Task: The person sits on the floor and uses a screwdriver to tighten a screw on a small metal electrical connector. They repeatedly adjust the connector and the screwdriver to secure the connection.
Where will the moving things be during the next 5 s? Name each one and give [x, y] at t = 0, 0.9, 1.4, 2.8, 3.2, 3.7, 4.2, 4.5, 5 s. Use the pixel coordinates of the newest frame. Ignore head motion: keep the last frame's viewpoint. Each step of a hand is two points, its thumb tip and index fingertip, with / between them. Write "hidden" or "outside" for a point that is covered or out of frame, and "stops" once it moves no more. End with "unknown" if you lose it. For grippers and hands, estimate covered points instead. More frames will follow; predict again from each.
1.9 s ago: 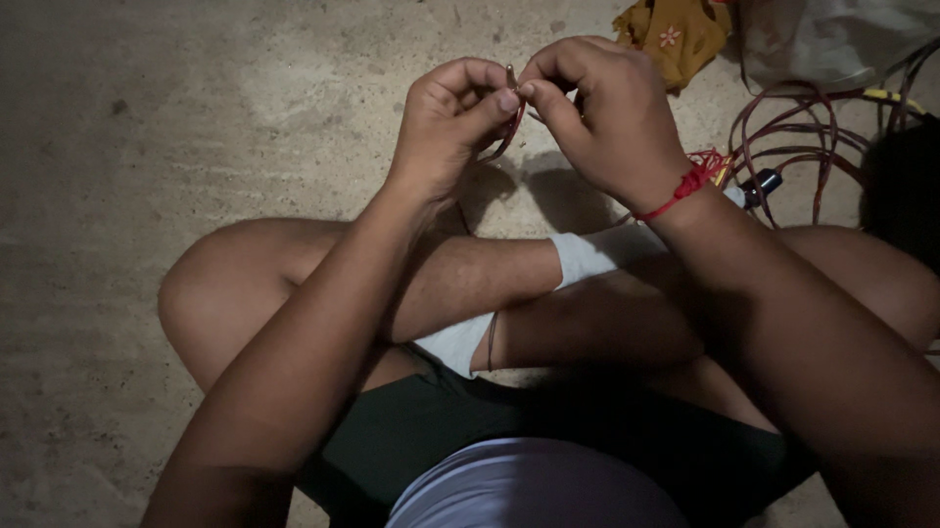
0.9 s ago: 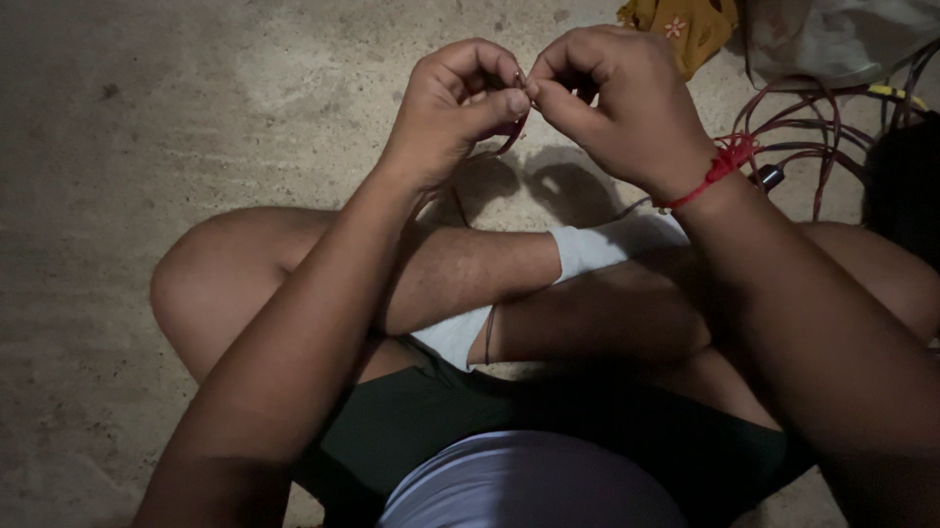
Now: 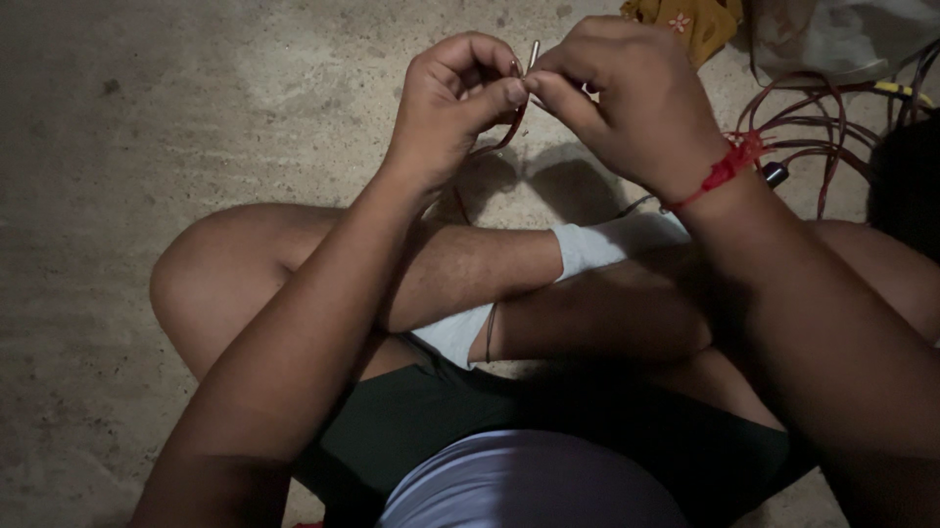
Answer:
red wire with metal connector pins: [523, 97] [505, 77] [505, 70] [507, 78] [507, 81] stops
left hand: [521, 83]/[512, 78] [500, 61]/[490, 53] [492, 54]/[485, 48] [496, 63]/[491, 56] [506, 66]/[495, 57] [506, 67]/[499, 58] [510, 71]/[501, 62] stops
right hand: [540, 83]/[551, 84] [552, 123]/[559, 116] [537, 133]/[545, 131] [523, 60]/[531, 55] [522, 66]/[533, 61] [525, 62]/[535, 63] stops

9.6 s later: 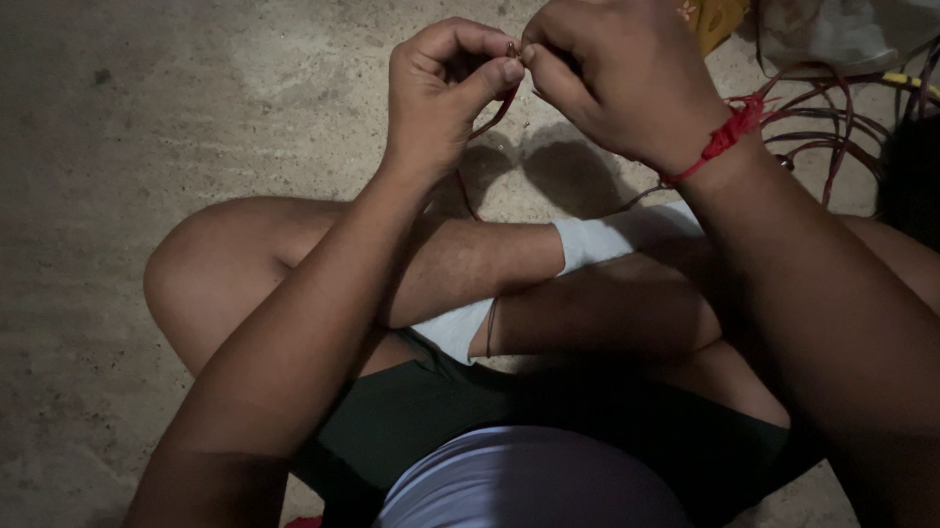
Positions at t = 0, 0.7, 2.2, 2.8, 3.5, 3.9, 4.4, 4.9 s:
red wire with metal connector pins: [517, 79] [517, 78] [520, 68] stops
left hand: [516, 63]/[511, 51] [518, 61]/[510, 53] [512, 53]/[515, 40] stops
right hand: [535, 52]/[542, 55] [536, 55]/[545, 67] [539, 51]/[549, 49] [530, 55]/[547, 49] [532, 52]/[546, 39] [533, 46]/[548, 46] [549, 53]/[538, 35] [527, 53]/[541, 55]

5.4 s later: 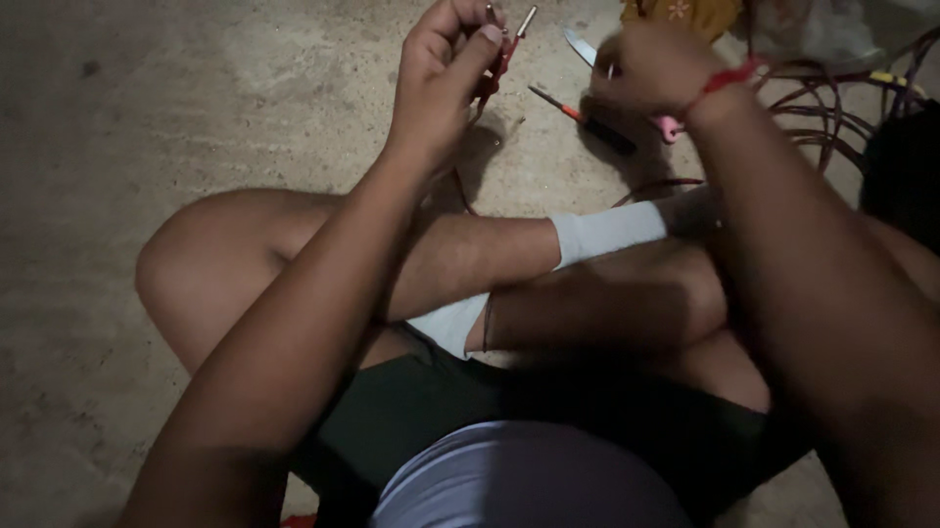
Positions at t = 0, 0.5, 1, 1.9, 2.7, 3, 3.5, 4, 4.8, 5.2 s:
orange and black screwdriver: [583, 119] [613, 49] [591, 68] [584, 68] [586, 76] stops
left hand: [495, 32]/[495, 33] [485, 32]/[494, 23] [484, 30]/[494, 30] [486, 32]/[502, 43] [488, 38]/[501, 46] [486, 39]/[500, 50] stops
right hand: [590, 82]/[604, 72] [605, 64]/[614, 52] [634, 90]/[615, 63] [625, 84]/[607, 62] [620, 100]/[615, 73] [621, 106]/[641, 77] [616, 96]/[632, 78] [621, 85]/[624, 82] [608, 106]/[635, 84] [617, 89]/[625, 88]

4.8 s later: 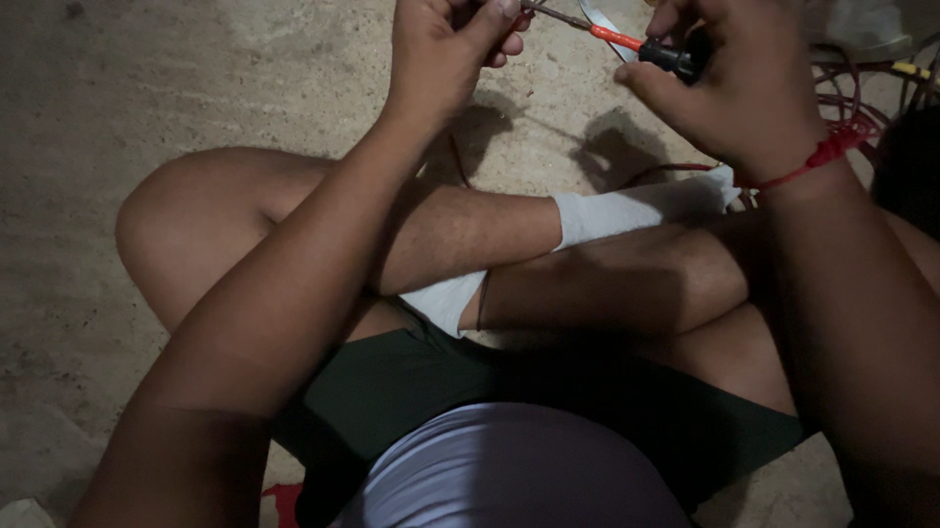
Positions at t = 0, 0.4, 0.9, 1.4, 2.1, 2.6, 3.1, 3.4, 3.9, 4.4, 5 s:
red wire with metal connector pins: [519, 16] [519, 20] [519, 19] [520, 22] [521, 21] [532, 30] [526, 12] [525, 14] [528, 14] [523, 24] [527, 23]
orange and black screwdriver: [620, 40] [619, 37] [622, 39] [619, 44] [621, 39] [626, 58] [625, 41] [621, 44] [618, 51] [624, 54] [624, 58]
left hand: outside/[521, 7] outside/[521, 9] outside/[522, 10] outside/[523, 12] outside/[524, 9] [525, 9]/[535, 14] outside/[525, 10] outside stops
right hand: [635, 69]/[667, 45] [646, 50]/[654, 50] [640, 55]/[648, 51] [619, 69]/[651, 49] [632, 67]/[647, 47] [648, 60]/[642, 69] [626, 59]/[647, 51] [646, 48]/[639, 58] [632, 62]/[631, 70] [624, 72]/[629, 54] [632, 79]/[636, 56]

